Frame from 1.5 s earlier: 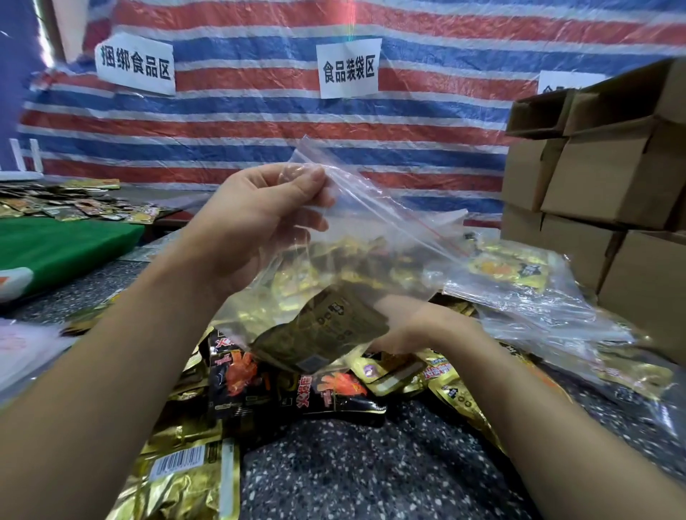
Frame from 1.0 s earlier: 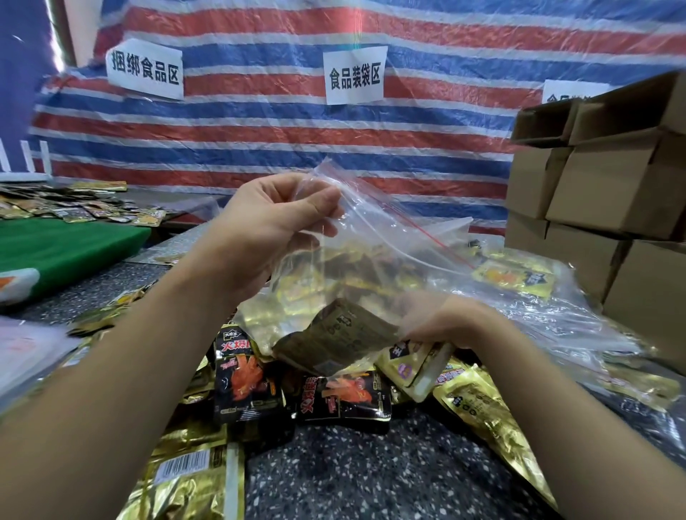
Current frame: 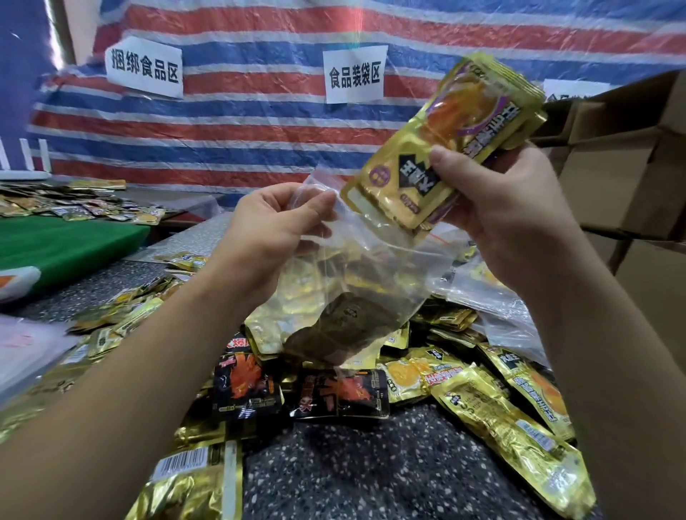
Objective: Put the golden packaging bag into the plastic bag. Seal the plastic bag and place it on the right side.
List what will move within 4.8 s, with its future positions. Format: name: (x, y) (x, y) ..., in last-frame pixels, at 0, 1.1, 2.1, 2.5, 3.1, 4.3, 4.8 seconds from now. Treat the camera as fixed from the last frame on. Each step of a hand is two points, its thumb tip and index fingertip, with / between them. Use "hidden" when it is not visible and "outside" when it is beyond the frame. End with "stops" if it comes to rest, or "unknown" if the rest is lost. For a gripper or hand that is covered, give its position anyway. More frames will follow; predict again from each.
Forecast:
clear zip plastic bag: (359, 273) (353, 280) (375, 276) (368, 319) (375, 322) (374, 318) (382, 316)
dark gold snack packet: (343, 330) (348, 334) (364, 335) (376, 384) (380, 386) (388, 396) (384, 397)
gold snack packets with orange picture: (445, 145) (387, 242) (359, 281) (315, 367) (316, 374) (315, 371) (323, 363)
left hand: (335, 194)/(335, 203) (342, 182)/(362, 216) (354, 168)/(365, 207) (346, 157)/(362, 196) (351, 191)/(371, 232) (377, 174)/(381, 205) (374, 175)/(378, 210)
right hand: (432, 154)/(432, 145) (375, 241)/(368, 241) (388, 197)/(401, 247) (386, 222)/(411, 247) (377, 213)/(390, 239) (375, 190)/(383, 217) (378, 195)/(389, 223)

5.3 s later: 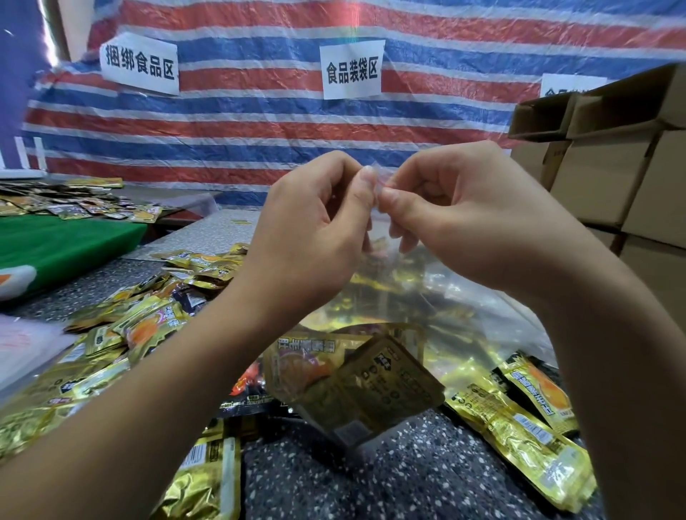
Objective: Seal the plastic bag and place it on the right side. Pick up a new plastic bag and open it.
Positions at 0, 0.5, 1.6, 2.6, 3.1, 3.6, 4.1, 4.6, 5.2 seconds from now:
clear zip plastic bag: (375, 311) (376, 312) (332, 268) (320, 259) (328, 271) (322, 336) (432, 192) (466, 247) (466, 247)
dark gold snack packet: (373, 390) (378, 396) (324, 339) (307, 332) (296, 344) (316, 382) (393, 203) (469, 244) (469, 244)
gold snack packets with orange picture: (311, 362) (312, 368) (267, 332) (250, 324) (269, 315) (275, 347) (388, 181) hidden hidden
left hand: (366, 170)/(371, 204) (367, 173)/(369, 209) (275, 120)/(289, 155) (250, 113)/(264, 145) (275, 122)/(289, 153) (351, 176)/(348, 205) (349, 163)/(340, 151) (359, 188)/(363, 190) (378, 228)/(346, 284)
right hand: (370, 189)/(379, 222) (373, 187)/(380, 221) (380, 203)/(392, 224) (392, 208)/(396, 224) (373, 214)/(406, 253) (298, 314)/(334, 322) (436, 190)/(424, 196) (458, 239)/(447, 251) (442, 267)/(433, 277)

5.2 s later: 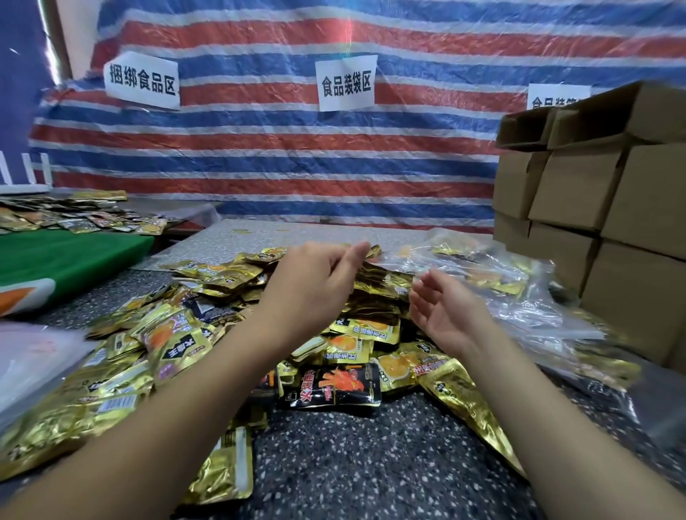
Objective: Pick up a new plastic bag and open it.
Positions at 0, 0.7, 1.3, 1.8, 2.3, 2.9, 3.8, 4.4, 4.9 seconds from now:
clear zip plastic bag: hidden hidden hidden hidden outside (146, 366) (380, 334) (404, 322) (413, 320)
left hand: (367, 240)/(341, 288) (300, 340)/(302, 358) (231, 293)/(215, 276) (60, 333)/(7, 315) (35, 357)/(31, 369) (259, 286)/(261, 286) (358, 386)/(364, 389) (366, 363)/(361, 353) (358, 363)/(355, 370)
right hand: (428, 271)/(419, 280) (396, 325)/(386, 369) (366, 336)/(363, 407) (346, 349)/(349, 417) (340, 355)/(347, 425) (343, 358)/(351, 412) (374, 358)/(369, 386) (376, 329)/(378, 342) (353, 347)/(349, 354)

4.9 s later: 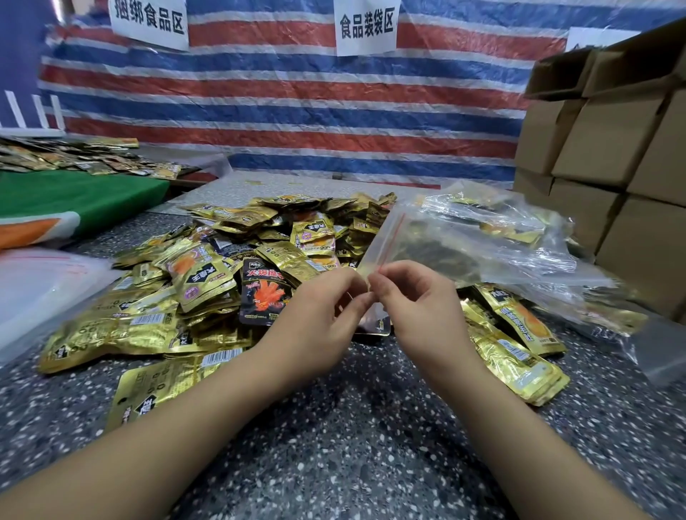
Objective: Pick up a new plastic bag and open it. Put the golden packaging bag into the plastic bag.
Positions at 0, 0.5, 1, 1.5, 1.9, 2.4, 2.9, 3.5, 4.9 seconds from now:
clear zip plastic bag: (429, 252) (450, 263) (442, 264) (412, 279) (432, 283) (428, 287) (373, 398) (382, 392) (364, 397)
gold snack packet with barcode: (289, 261) (289, 261) (289, 261) (289, 261) (289, 261) (289, 261) (289, 261) (293, 251) (336, 300)
left hand: (372, 292)/(368, 299) (374, 308)/(367, 310) (358, 309)/(374, 317) (329, 275)/(332, 281) (369, 298)/(382, 283) (371, 298)/(368, 319) (338, 256)/(309, 313) (341, 286)/(303, 314) (351, 269)/(330, 299)
right hand: (368, 277)/(365, 281) (363, 290)/(358, 296) (362, 295)/(365, 304) (434, 265)/(439, 280) (423, 270)/(431, 292) (422, 263)/(430, 293) (357, 238)/(365, 259) (307, 272)/(319, 279) (383, 307)/(366, 284)

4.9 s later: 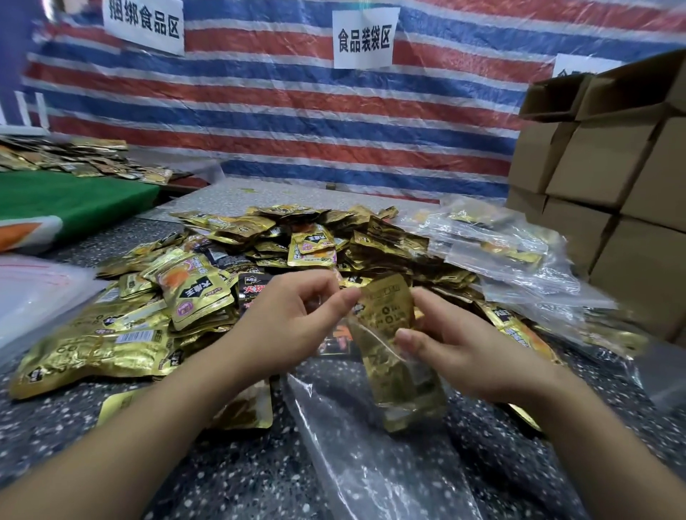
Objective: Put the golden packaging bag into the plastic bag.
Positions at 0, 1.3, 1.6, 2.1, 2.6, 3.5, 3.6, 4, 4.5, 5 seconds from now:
clear zip plastic bag: (375, 429) (399, 425) (401, 361) (389, 312) (369, 356) (379, 357) (382, 356) (379, 357) (380, 363) (375, 365)
gold snack packet with barcode: (397, 352) (393, 396) hidden hidden (395, 384) (393, 394) (399, 397) (402, 395) (396, 397) (388, 397)
long gold snack packet: (523, 413) (523, 413) (523, 413) (523, 413) (523, 413) (513, 383) (513, 382) (496, 333) (466, 272) (444, 266)
left hand: (362, 290)/(337, 321) (365, 318)/(362, 321) (370, 257)/(372, 266) (380, 183)/(378, 211) (349, 292)/(349, 308) (352, 291)/(351, 305) (353, 292)/(353, 304) (360, 303)/(358, 305) (367, 322)/(360, 322) (364, 312)/(355, 314)
right hand: (393, 330)/(374, 305) (399, 338)/(398, 336) (422, 287)/(422, 285) (440, 226)/(441, 225) (425, 271)/(405, 325) (459, 357)/(494, 350) (458, 363)/(494, 350) (462, 302)/(473, 302) (469, 274)/(458, 262) (429, 284)/(445, 245)

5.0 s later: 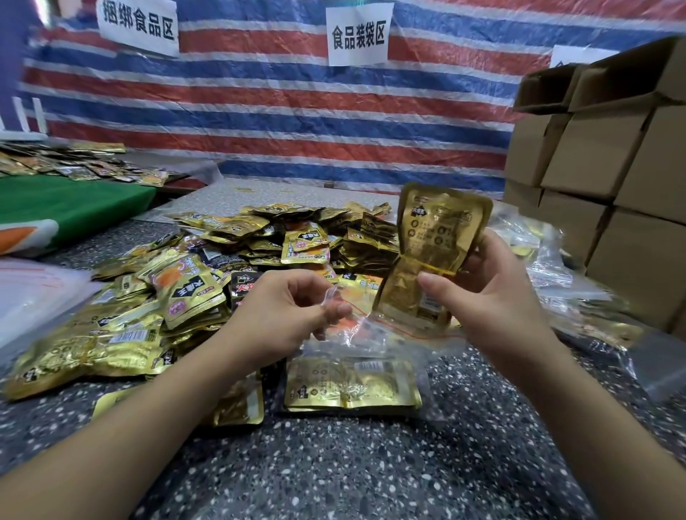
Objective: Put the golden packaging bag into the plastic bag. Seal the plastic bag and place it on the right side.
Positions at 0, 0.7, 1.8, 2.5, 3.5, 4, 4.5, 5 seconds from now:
clear zip plastic bag: (364, 359) (354, 351) (353, 349) (356, 349) (351, 361) (354, 356) (361, 345) (396, 306)
gold snack packet with barcode: (352, 384) (347, 385) (351, 386) (352, 385) (341, 405) (339, 411) (344, 416) (362, 423)
long gold snack packet: (431, 259) (399, 307) (390, 305) (395, 311) (369, 324) (369, 341) (383, 333) (395, 357)
left hand: (353, 307)/(344, 309) (334, 270)/(348, 290) (336, 262)/(356, 279) (344, 278)/(358, 288) (334, 255)/(354, 271) (333, 244)/(349, 270) (351, 255)/(360, 268) (355, 219)/(376, 245)
right hand: (417, 277)/(432, 239) (397, 310)/(391, 277) (391, 315)/(375, 295) (387, 302)/(374, 285) (384, 313)/(386, 332) (395, 288)/(401, 317) (417, 265)/(422, 271) (429, 229)/(435, 196)

